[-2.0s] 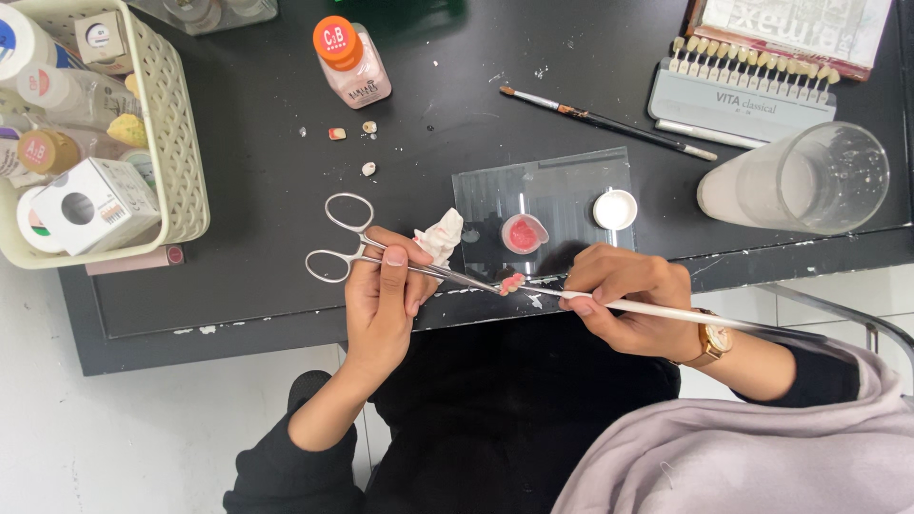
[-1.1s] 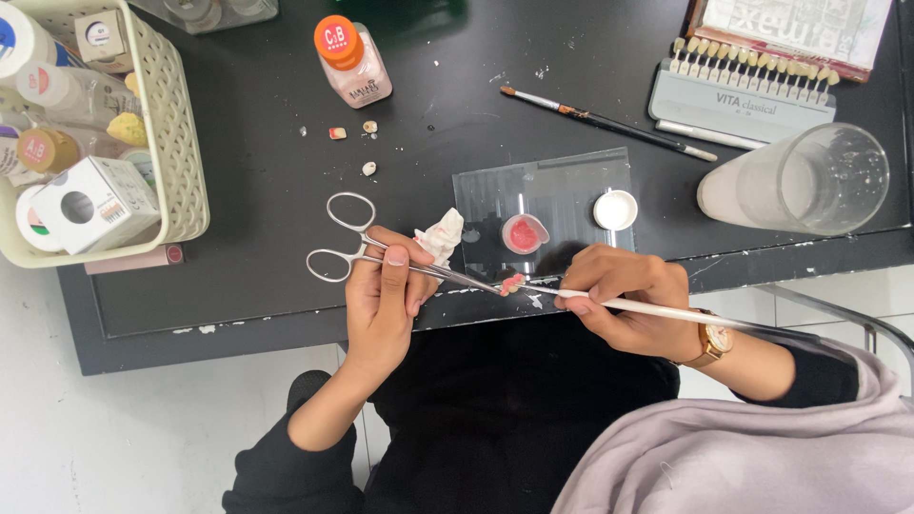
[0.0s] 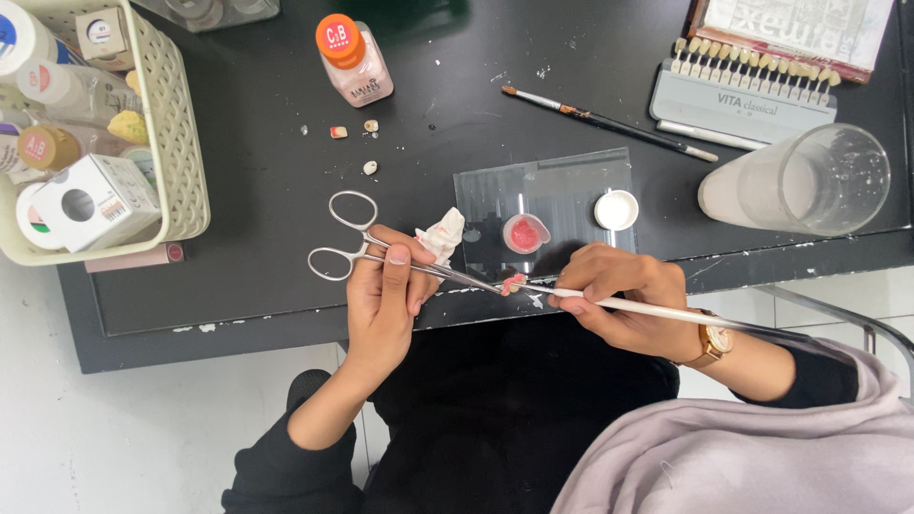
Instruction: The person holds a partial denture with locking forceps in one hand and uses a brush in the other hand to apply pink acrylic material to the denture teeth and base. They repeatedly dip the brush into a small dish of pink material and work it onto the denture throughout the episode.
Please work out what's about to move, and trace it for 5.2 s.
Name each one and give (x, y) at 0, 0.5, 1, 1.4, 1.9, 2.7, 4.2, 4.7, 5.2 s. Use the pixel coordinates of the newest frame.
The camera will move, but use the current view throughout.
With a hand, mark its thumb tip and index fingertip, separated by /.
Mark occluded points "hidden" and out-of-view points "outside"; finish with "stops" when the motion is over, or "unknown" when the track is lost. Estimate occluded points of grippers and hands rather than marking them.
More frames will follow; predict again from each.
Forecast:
white-handled brush: (664, 311) (669, 314) (667, 319) (669, 298) (674, 293) (677, 301) (681, 299) (799, 275) (903, 181)
left hand: (395, 251)/(423, 264) (393, 251)/(422, 264) (395, 250)/(422, 265) (391, 247)/(414, 256) (381, 246)/(406, 259) (367, 246)/(407, 263) (372, 246)/(406, 261) stops
right hand: (568, 304)/(589, 295) (575, 306)/(596, 297) (575, 317)/(596, 301) (597, 287)/(612, 269) (602, 272)/(625, 250) (608, 277)/(610, 263) (616, 273)/(610, 262) (739, 252)/(778, 237) (833, 181)/(844, 182)

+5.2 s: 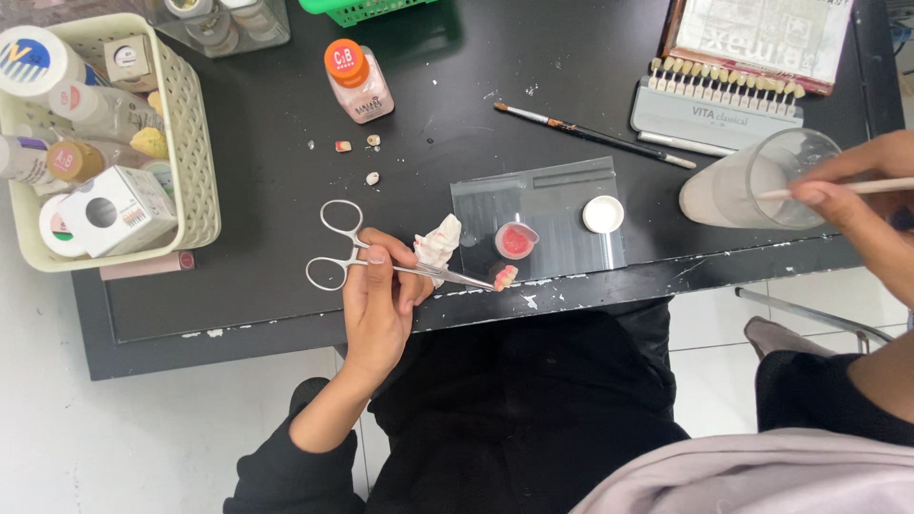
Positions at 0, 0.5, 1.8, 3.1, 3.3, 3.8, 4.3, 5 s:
pink partial denture: (504, 277) (507, 277) (505, 331) stops
white-handled brush: (874, 186) (865, 173) (552, 298) (546, 306) (563, 312) (512, 298) (524, 299) (554, 301)
left hand: (373, 250)/(406, 264) (376, 248)/(407, 264) (375, 254)/(407, 286) unknown
right hand: (810, 187)/(820, 188) (775, 186)/(785, 185) (545, 311)/(531, 288) (546, 317)/(528, 298) (549, 316)/(544, 305) (525, 318)/(515, 297) (526, 308)/(525, 289) (562, 306)/(558, 294)

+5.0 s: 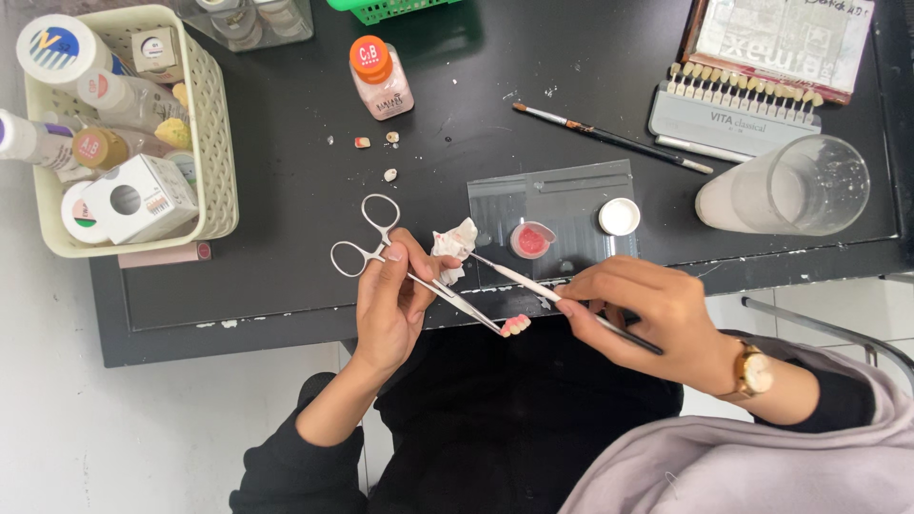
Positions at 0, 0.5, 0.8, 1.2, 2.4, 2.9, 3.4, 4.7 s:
pink partial denture: (516, 326) (522, 298) stops
white-handled brush: (564, 303) (691, 298) (664, 286) (687, 291) (684, 311) stops
right hand: (573, 308)/(569, 296) (664, 296)/(677, 291) (605, 292)/(597, 275) (604, 292)/(622, 275) (590, 304)/(613, 286) stops

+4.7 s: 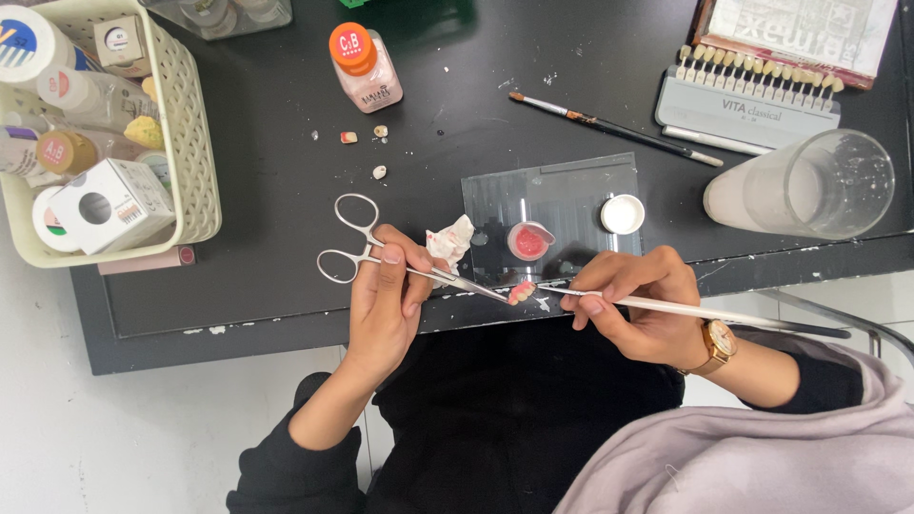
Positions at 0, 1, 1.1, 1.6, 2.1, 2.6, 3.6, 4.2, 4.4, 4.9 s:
white-handled brush: (688, 310) (694, 310) (694, 311) (690, 312) (688, 310) (696, 308) (686, 330) stops
right hand: (591, 297)/(613, 283) (595, 299)/(618, 287) (594, 300)/(617, 288) (590, 299)/(612, 287) (592, 298)/(614, 284) (598, 297)/(622, 286) (586, 312)/(612, 303) (580, 310)/(606, 300) stops

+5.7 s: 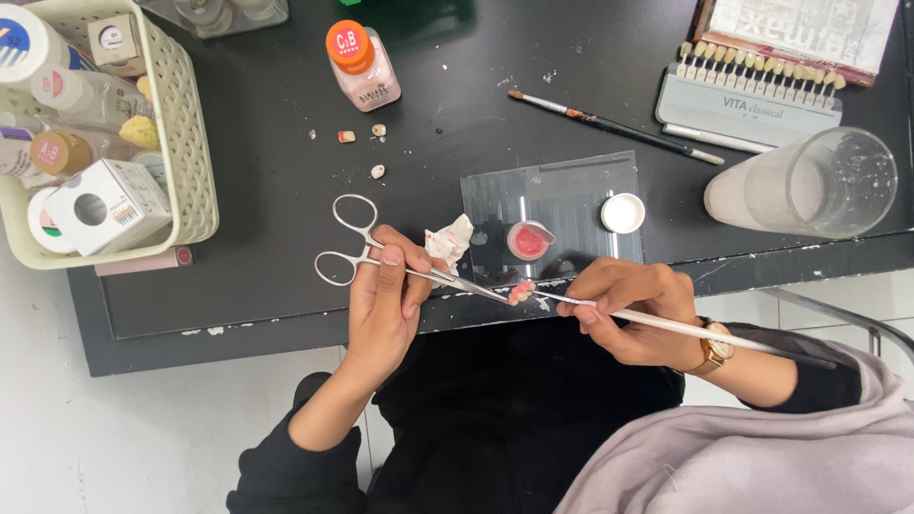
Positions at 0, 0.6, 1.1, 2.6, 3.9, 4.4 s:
steel locking forceps: (418, 270) (419, 270) (419, 270) (419, 271) (416, 271) (381, 264)
pink partial denture: (521, 291) (522, 291) (522, 293) (522, 295) (520, 301) (488, 262)
white-handled brush: (680, 328) (681, 327) (689, 327) (681, 330) (679, 312) (612, 338)
left hand: (390, 248)/(420, 269) (390, 249)/(420, 270) (391, 247)/(419, 269) (390, 249)/(420, 270) (383, 248)/(417, 273) (333, 251)/(373, 268)
right hand: (581, 307)/(606, 297) (584, 307)/(609, 297) (592, 310)/(617, 300) (584, 310)/(610, 301) (601, 290)/(627, 284) (541, 320)/(554, 317)

